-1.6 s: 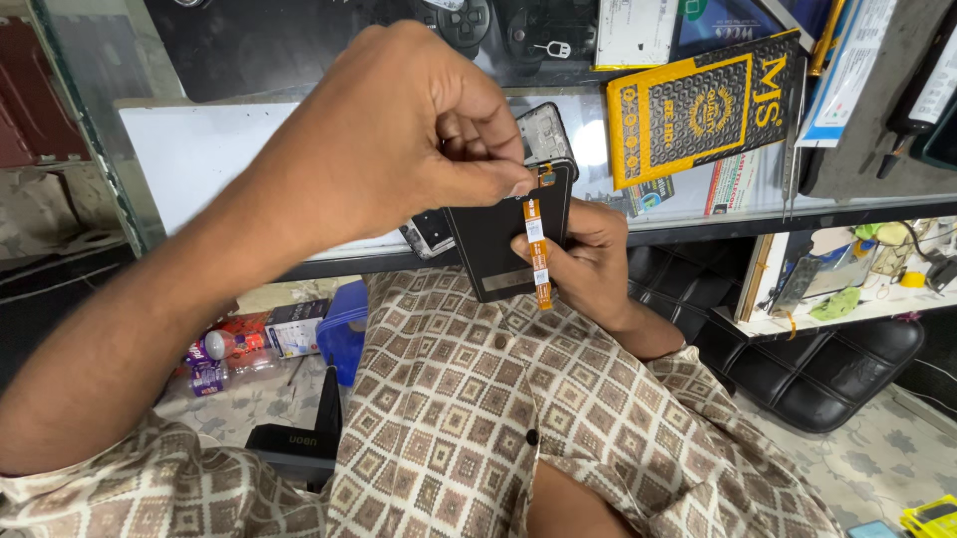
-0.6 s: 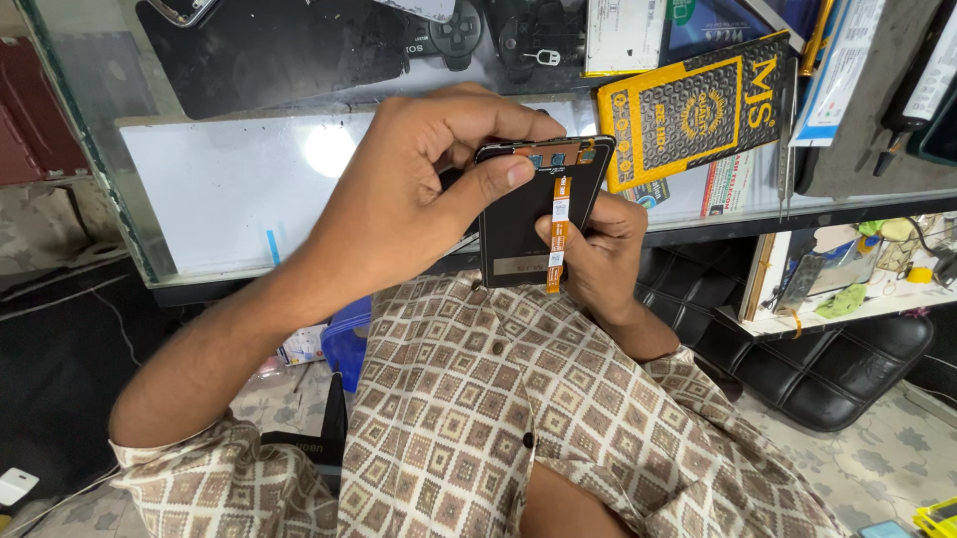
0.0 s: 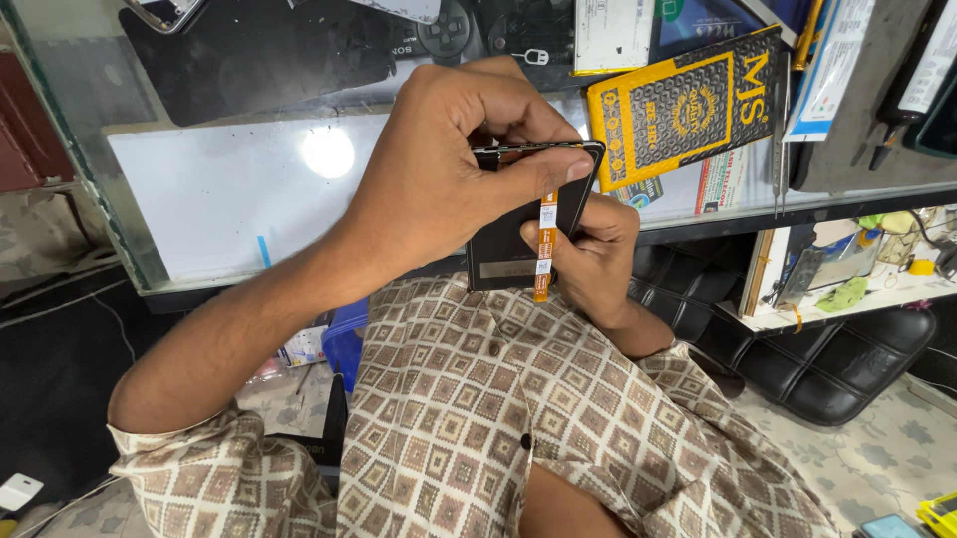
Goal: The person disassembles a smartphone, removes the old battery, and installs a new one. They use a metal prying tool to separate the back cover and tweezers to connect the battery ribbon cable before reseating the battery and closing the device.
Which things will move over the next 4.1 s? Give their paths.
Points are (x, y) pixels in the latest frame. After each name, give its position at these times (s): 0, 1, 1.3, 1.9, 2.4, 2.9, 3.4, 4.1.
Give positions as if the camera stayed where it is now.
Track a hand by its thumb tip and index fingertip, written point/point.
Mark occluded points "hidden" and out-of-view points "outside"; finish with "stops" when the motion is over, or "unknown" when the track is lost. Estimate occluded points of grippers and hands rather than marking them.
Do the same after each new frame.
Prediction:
replacement phone screen with orange ribbon cable: (523, 224) (621, 132) (639, 135) (648, 138) (711, 118) (707, 106) (718, 93) (746, 121)
phone chassis with circuit board: (435, 177) (435, 177) (435, 177) (435, 177) (435, 177) (435, 177) (438, 185) (410, 153)
left hand: (578, 162)/(565, 151) (473, 190)/(479, 137) (518, 222)/(493, 202) (506, 289)/(466, 212) (418, 297)/(285, 206) (416, 282)/(303, 193) (410, 273)/(306, 194) (398, 226)/(281, 78)
right hand: (528, 226)/(543, 237) (680, 267)/(628, 145) (642, 248)/(535, 134) (672, 226)/(565, 142) (774, 166)/(683, 110) (774, 157)/(682, 115) (785, 136)/(680, 112) (791, 196)/(716, 117)

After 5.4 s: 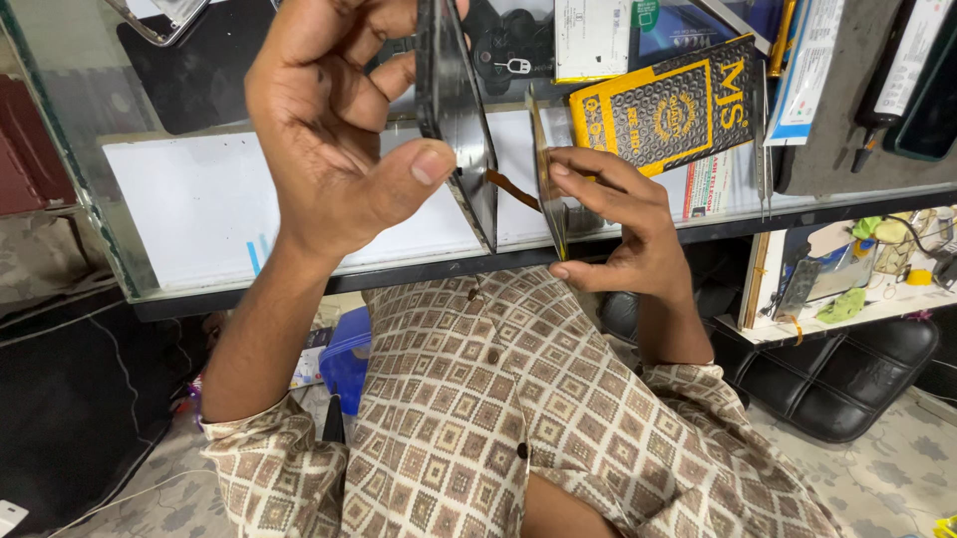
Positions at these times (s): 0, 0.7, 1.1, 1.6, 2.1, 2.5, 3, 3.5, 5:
replacement phone screen with orange ribbon cable: (547, 176) (552, 134) (537, 134) (541, 144) (537, 145) (523, 144) (516, 149) (518, 150) (472, 130)
phone chassis with circuit board: (458, 120) (514, 129) (515, 131) (521, 144) (519, 144) (511, 144) (505, 148) (508, 150) (449, 152)
left hand: (442, 154)/outside (521, 159)/(479, 16) (519, 154)/(477, 22) (513, 130)/(472, 52) (518, 128)/(480, 55) (505, 120)/(455, 57) (494, 120)/(448, 34) (505, 138)/(456, 39) (391, 97)/(359, 36)
right hand: (552, 270)/(554, 173) (543, 246)/(551, 127) (536, 241)/(548, 125) (533, 242)/(548, 122) (531, 244)/(548, 118) (522, 245)/(543, 115) (519, 250)/(540, 113) (517, 251)/(539, 115) (478, 274)/(512, 154)

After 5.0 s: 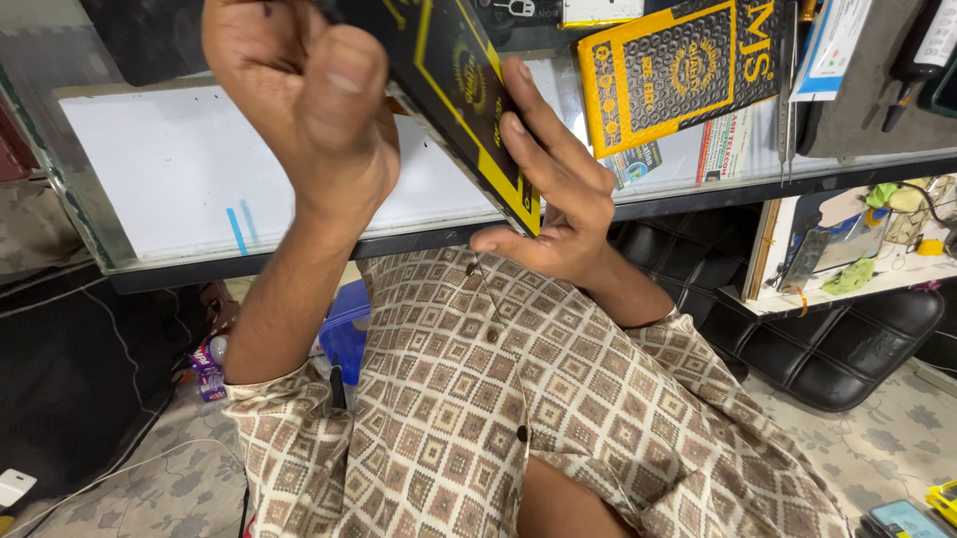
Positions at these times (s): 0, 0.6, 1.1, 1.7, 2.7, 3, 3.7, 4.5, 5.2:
replacement phone screen with orange ribbon cable: (456, 90) (435, 87) (435, 95) (532, 64) (496, 134) (490, 135) (458, 141) (422, 139) (435, 85)
phone chassis with circuit board: (434, 117) (415, 125) (410, 131) (481, 98) (455, 87) (443, 85) (454, 94) (422, 86) (437, 7)
left hand: (356, 49)/outside (300, 64)/(304, 6) (345, 109)/outside (452, 71)/outside (489, 105)/(483, 27) (468, 89)/(477, 52) (371, 96)/(370, 68) (251, 77)/(255, 49) (270, 1)/outside
right hand: (467, 251)/(502, 118) (480, 169)/(496, 133) (503, 261)/(482, 139) (515, 175)/(543, 111) (502, 176)/(522, 174) (499, 171)/(513, 171) (560, 149)/(651, 58) (565, 147)/(636, 70) (549, 118)/(618, 14)

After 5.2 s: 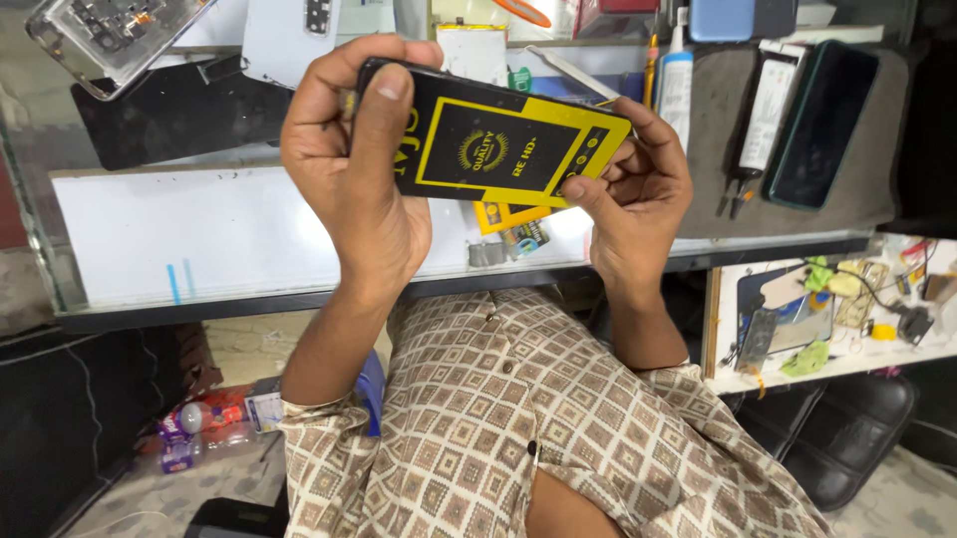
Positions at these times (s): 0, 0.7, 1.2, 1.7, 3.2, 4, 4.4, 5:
replacement phone screen with orange ribbon cable: (486, 145) (512, 139) (507, 145) (553, 141) hidden hidden hidden hidden
phone chassis with circuit board: (493, 93) (428, 137) (474, 141) (538, 156) (545, 145) (565, 128) (550, 137) (550, 140)
left hand: (394, 79)/(398, 63) (496, 241)/(438, 30) (533, 230)/(449, 50) (591, 214)/(475, 88) (499, 170)/(499, 142) (534, 199)/(513, 162) (498, 179)/(511, 155) (483, 185)/(516, 161)
right hand: (566, 178)/(618, 108) (586, 169)/(607, 83) (546, 208)/(551, 152) (590, 208)/(579, 212) (574, 109)/(572, 83) (591, 105)/(598, 84) (569, 101)/(568, 86) (564, 100)/(563, 78)

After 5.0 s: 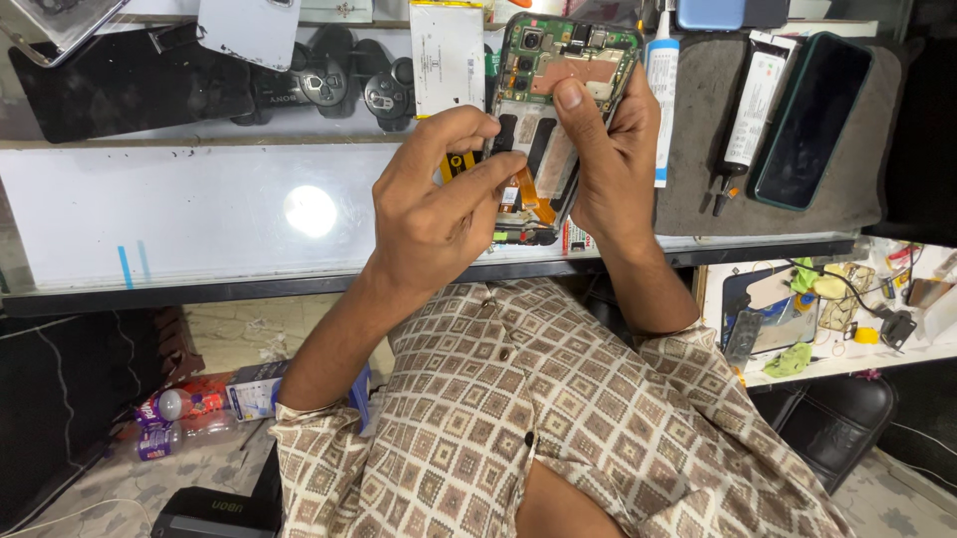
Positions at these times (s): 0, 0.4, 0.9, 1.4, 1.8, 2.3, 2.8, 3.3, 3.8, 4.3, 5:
phone chassis with circuit board: (553, 131) (550, 137) (556, 138) (560, 150) (548, 160) (547, 148) (557, 151) (563, 156) (579, 175) stops
left hand: (483, 177)/(519, 152) (525, 165)/(503, 138) (525, 161)/(503, 120) (531, 168)/(495, 151) (528, 160)/(488, 160) (519, 146)/(476, 152) (537, 170)/(500, 161) (529, 182)/(511, 163) (549, 196)/(506, 179) (558, 185)/(530, 159) (550, 184)/(526, 159)
right hand: (569, 91)/(567, 68) (565, 93)/(559, 80) (570, 106)/(561, 99) (572, 128)/(572, 121) (557, 141)/(554, 136) (527, 182)/(558, 115) (534, 159)/(562, 128) (545, 161)/(570, 142) (553, 190)/(593, 155) stops

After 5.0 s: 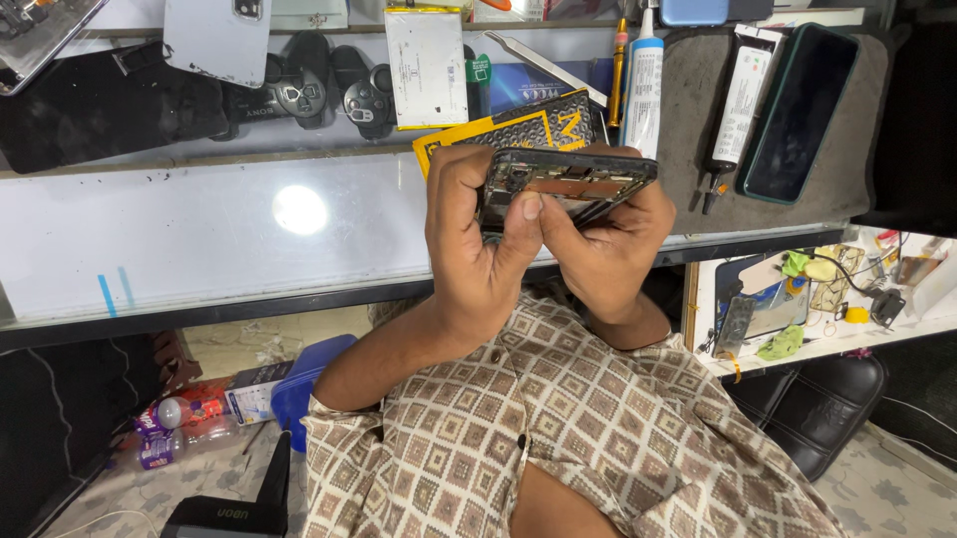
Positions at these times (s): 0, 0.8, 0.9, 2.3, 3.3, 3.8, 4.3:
replacement phone screen with orange ribbon cable: hidden hidden hidden (596, 233) (618, 255) (615, 229) hidden
phone chassis with circuit board: (565, 187) (574, 212) (579, 216) (582, 244) (611, 264) (608, 239) (588, 204)
left hand: (534, 197)/(509, 171) (540, 220)/(517, 191) (540, 224)/(516, 194) (545, 258)/(533, 206) (556, 265)/(548, 220) (569, 239)/(553, 208) (570, 213)/(530, 183)
right hand: (540, 198)/(572, 162) (548, 224)/(582, 200) (550, 226)/(583, 206) (556, 239)/(589, 217) (560, 256)/(603, 230) (573, 231)/(611, 214) (565, 213)/(603, 188)

